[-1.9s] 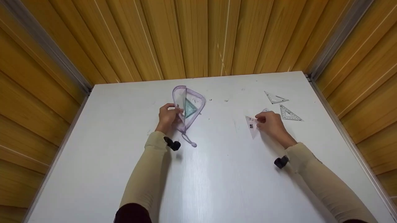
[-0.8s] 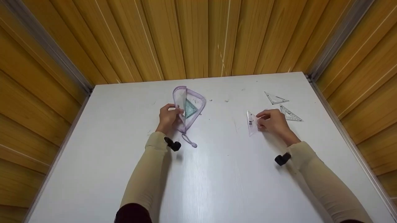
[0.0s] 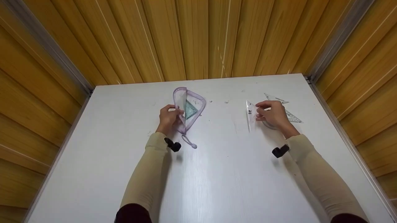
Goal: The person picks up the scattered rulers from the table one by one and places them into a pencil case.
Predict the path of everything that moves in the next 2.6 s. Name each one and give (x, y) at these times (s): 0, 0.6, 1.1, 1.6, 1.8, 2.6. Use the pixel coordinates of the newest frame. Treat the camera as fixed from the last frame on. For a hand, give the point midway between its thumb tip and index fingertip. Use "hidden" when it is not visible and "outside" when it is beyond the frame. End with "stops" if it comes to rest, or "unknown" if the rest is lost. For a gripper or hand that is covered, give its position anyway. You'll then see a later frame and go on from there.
pink transparent triangle ruler: (251, 113) (250, 106) (247, 101) (242, 98) (240, 96) (231, 91)
right hand: (260, 110) (260, 101) (257, 97) (252, 93) (249, 91) (241, 87)

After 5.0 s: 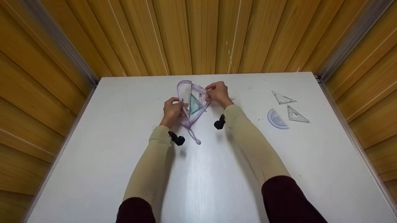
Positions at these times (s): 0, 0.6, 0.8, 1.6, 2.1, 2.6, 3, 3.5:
pink transparent triangle ruler: (201, 97) (196, 101) (195, 101) (192, 102) (191, 102) hidden hidden hidden
right hand: (209, 93) (204, 96) (203, 97) (201, 98) (200, 98) (200, 97) (203, 96) (212, 92)

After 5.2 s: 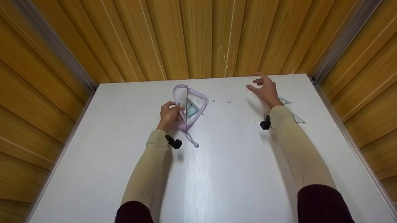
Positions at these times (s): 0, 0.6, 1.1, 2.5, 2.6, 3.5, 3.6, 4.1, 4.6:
clear narrow triangle ruler: (284, 101) (284, 101) (284, 101) (277, 99) (277, 99) (276, 97) stops
right hand: (254, 82) (270, 85) unknown

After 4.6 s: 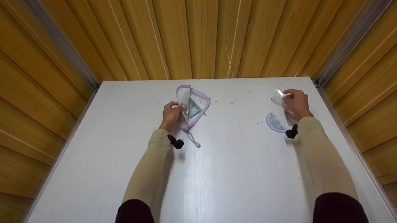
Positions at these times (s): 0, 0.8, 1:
clear narrow triangle ruler: (279, 98) (279, 90) (279, 89)

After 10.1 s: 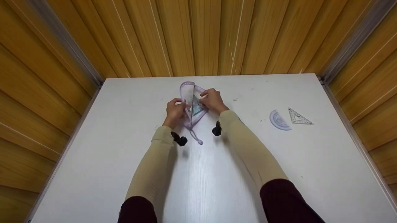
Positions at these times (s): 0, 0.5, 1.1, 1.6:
right hand: (203, 100) (203, 99) (204, 94) (210, 94)

